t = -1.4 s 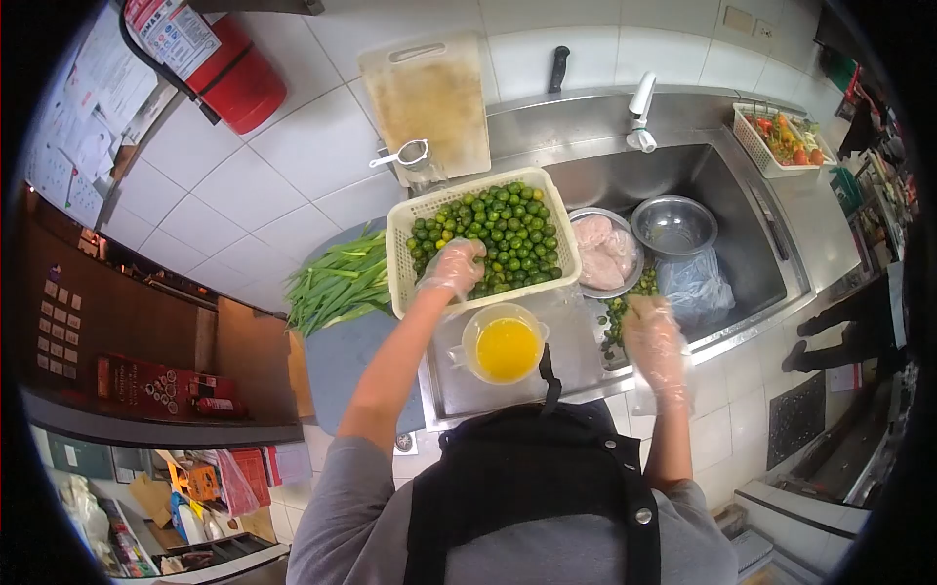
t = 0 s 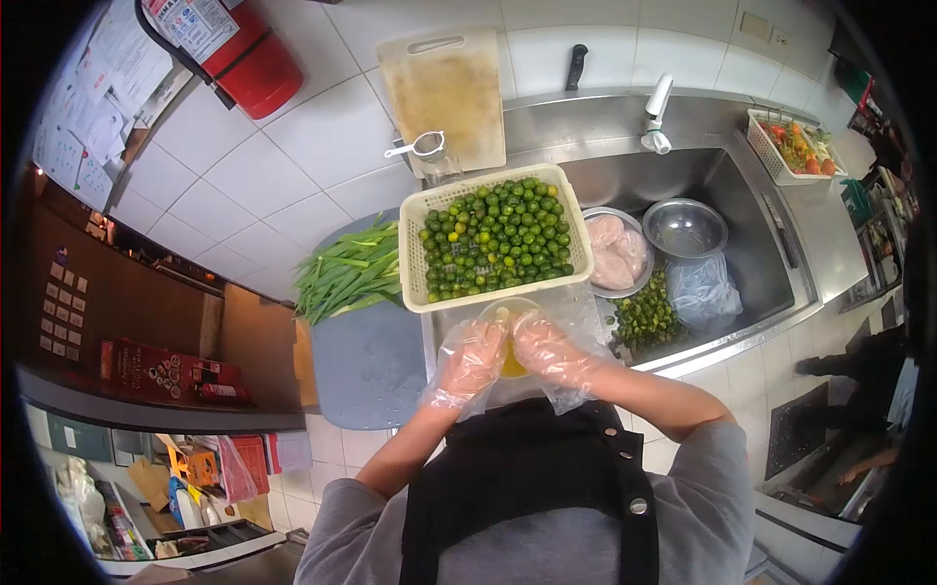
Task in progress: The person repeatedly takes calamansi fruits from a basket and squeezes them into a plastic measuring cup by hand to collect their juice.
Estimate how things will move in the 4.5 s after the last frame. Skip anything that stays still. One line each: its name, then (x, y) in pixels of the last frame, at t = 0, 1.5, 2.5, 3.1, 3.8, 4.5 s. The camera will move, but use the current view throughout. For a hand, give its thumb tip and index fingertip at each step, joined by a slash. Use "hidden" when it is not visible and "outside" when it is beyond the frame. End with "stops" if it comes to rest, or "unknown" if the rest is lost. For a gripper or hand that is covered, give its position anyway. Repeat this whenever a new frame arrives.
small green calamansi: hidden hidden hidden (500, 300) (509, 337) (506, 335)
left hand: (498, 338)/(504, 315) (498, 336)/(500, 328) (466, 222)/(463, 207) (499, 308)/(501, 284) (503, 341)/(504, 326) (507, 335)/(504, 329)
right hand: (521, 338)/(520, 330) (506, 329)/(509, 326) (650, 306)/(649, 292) (508, 302)/(508, 311) (523, 342)/(517, 331) (507, 327)/(510, 333)

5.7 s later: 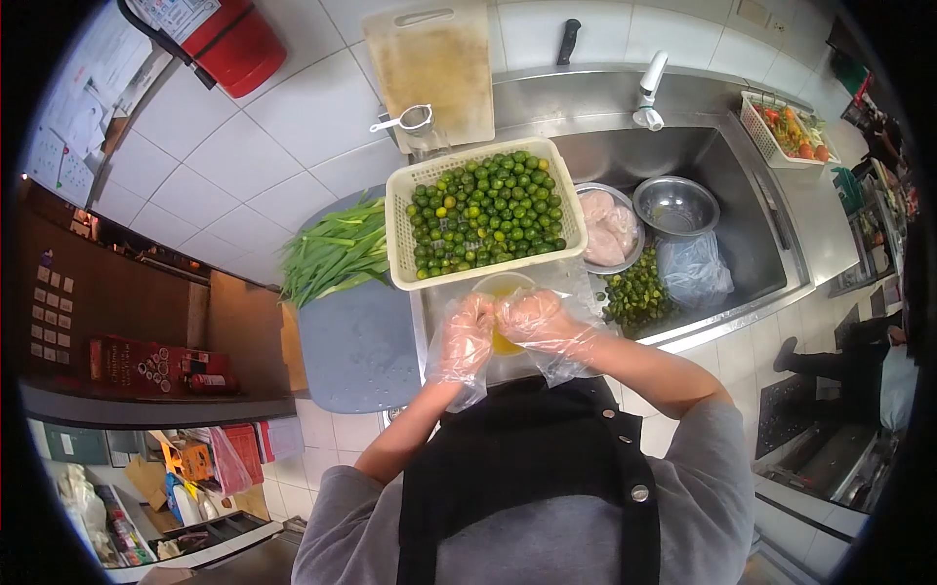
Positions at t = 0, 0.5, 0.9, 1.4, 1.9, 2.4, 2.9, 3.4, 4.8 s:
small green calamansi: hidden hidden hidden (441, 207) (491, 284) (486, 298) (493, 302) (499, 309) (500, 312)
left hand: (485, 313)/(488, 305) (490, 301)/(494, 301) (427, 200)/(427, 193) (439, 209)/(437, 193) (493, 296)/(490, 272) (488, 309)/(485, 282) (495, 313)/(489, 289) (501, 319)/(497, 300) (486, 313)/(500, 300)
right hand: (501, 311)/(508, 311) (504, 308)/(500, 298) (666, 267)/(674, 240) (599, 283)/(595, 262) (502, 281)/(500, 283) (500, 297)/(495, 283) (504, 304)/(500, 295) (511, 306)/(507, 298) (509, 318)/(512, 310)

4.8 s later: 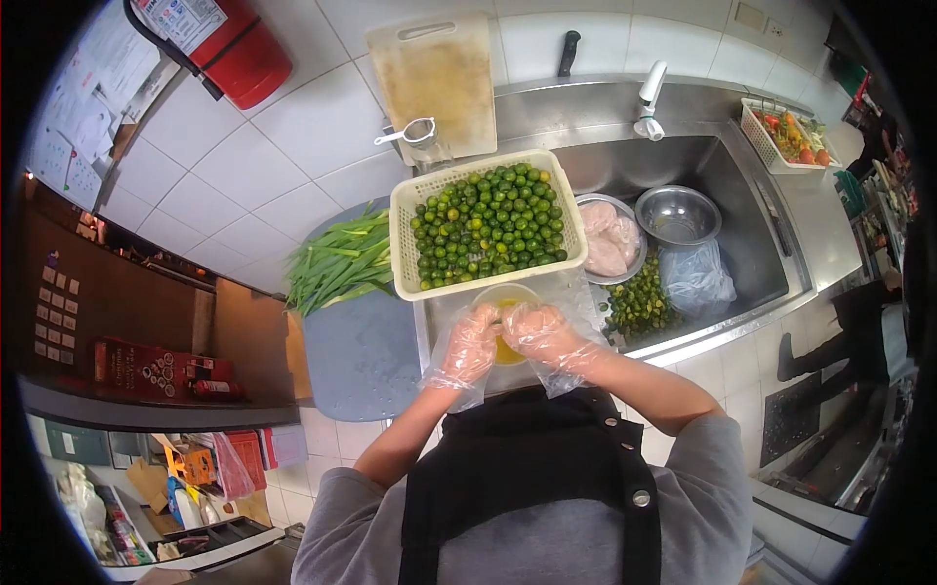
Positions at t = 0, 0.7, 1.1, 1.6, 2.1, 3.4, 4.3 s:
small green calamansi: hidden hidden hidden hidden hidden (464, 264) (498, 326)
left hand: (487, 323)/(501, 310) (491, 321)/(492, 312) (498, 329)/(499, 321) (490, 326)/(492, 317) (444, 223)/(440, 225) (465, 268)/(464, 253) (503, 332)/(503, 321)
right hand: (509, 328)/(512, 320) (506, 324)/(502, 318) (508, 333)/(512, 331) (506, 323)/(504, 320) (509, 324)/(511, 321) (631, 276)/(633, 249) (505, 328)/(504, 324)

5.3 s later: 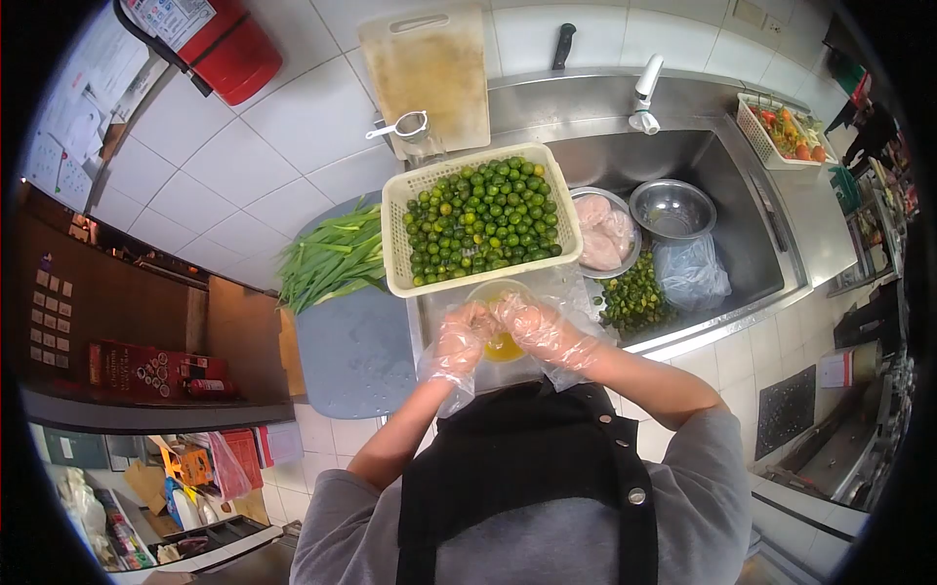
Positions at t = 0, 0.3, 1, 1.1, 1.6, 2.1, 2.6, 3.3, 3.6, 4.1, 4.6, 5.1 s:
small green calamansi: hidden hidden hidden hidden hidden hidden hidden hidden hidden hidden (444, 257) (486, 325)
left hand: (490, 320)/(488, 316) (488, 315)/(491, 309) (484, 314)/(487, 306) (483, 315)/(487, 306) (486, 323)/(487, 324) (491, 325)/(495, 316) (491, 329)/(495, 316) (482, 319)/(480, 311) (494, 322)/(499, 308) (474, 328)/(481, 316) (451, 297)/(436, 272) (493, 329)/(489, 313)
right hand: (501, 307)/(497, 311) (500, 310)/(496, 315) (503, 324)/(496, 317) (503, 323)/(498, 314) (505, 323)/(506, 315) (508, 329)/(513, 326) (504, 322)/(506, 312) (485, 306)/(487, 310) (592, 262)/(593, 259) (468, 219)/(474, 215) (446, 269)/(455, 252) (498, 323)/(501, 316)

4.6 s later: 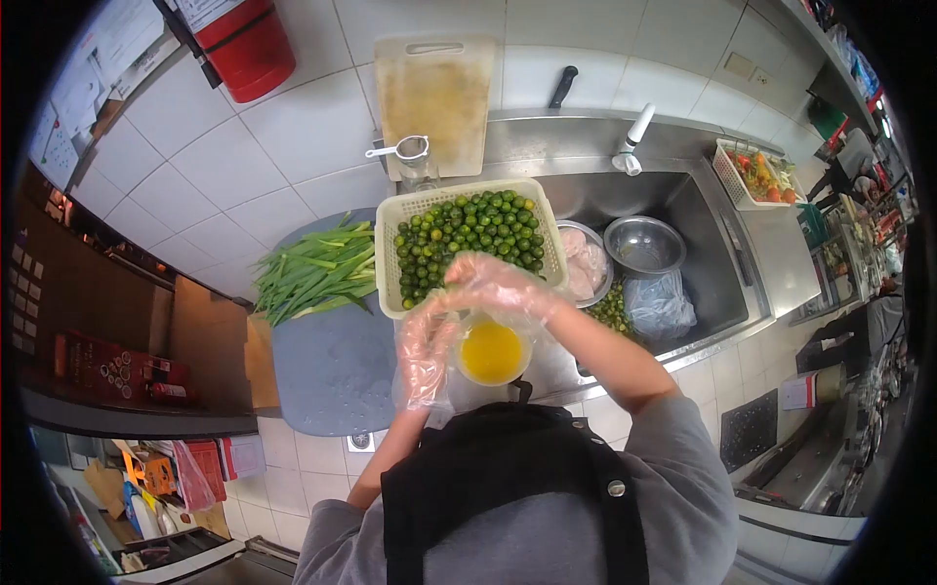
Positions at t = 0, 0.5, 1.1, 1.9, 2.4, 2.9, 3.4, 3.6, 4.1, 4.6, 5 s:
small green calamansi: (448, 284) (483, 349) (486, 344) (490, 330) (488, 326) (492, 330) (489, 327) (493, 335) (491, 342) (489, 339) (478, 339)
left hand: (452, 322)/(439, 297) (490, 353)/(488, 338) (483, 350)/(489, 336) (489, 339)/(488, 328) (485, 332)/(485, 325) (488, 333)/(484, 331) (490, 333)/(490, 323) (490, 340)/(484, 328) (493, 348)/(491, 337) (485, 342)/(481, 330) (485, 338)/(481, 333)
right hand: (450, 295)/(458, 280) (494, 348)/(495, 341) (492, 350)/(492, 339) (494, 340)/(497, 327) (493, 332)/(499, 325) (498, 328)/(501, 327) (504, 324)/(502, 322) (505, 328)/(499, 330) (500, 342)/(499, 338) (501, 345)/(490, 344) (489, 346)/(485, 342)

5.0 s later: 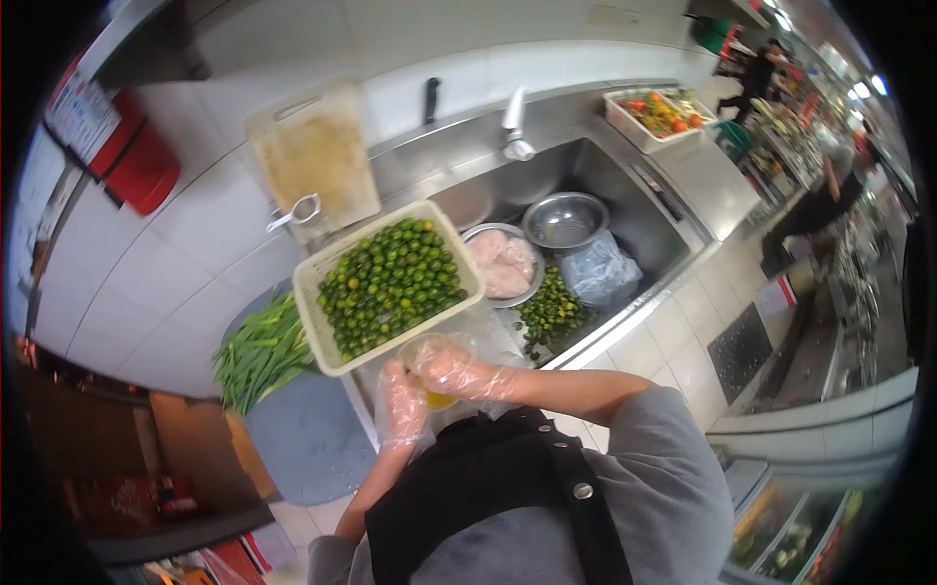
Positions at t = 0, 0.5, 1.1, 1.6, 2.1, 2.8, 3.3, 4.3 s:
small green calamansi: (410, 371) (417, 359) (426, 344) (418, 354) (422, 358) hidden hidden hidden
small green calamansi: hidden hidden hidden (376, 303) (368, 333) (417, 366) (420, 369) (420, 374)
left hand: (418, 368)/(413, 365) (383, 347)/(390, 342) (393, 308)/(386, 296) (385, 301)/(381, 297) (382, 327)/(376, 319) (417, 372)/(413, 353) (415, 376)/(414, 362) (415, 375)/(412, 369)
right hand: (420, 375)/(417, 373) (437, 364)/(434, 362) (426, 353)/(417, 348) (413, 361)/(406, 360) (415, 365)/(406, 355) (430, 358)/(431, 353) (428, 364)/(431, 360) (436, 376)/(435, 369)

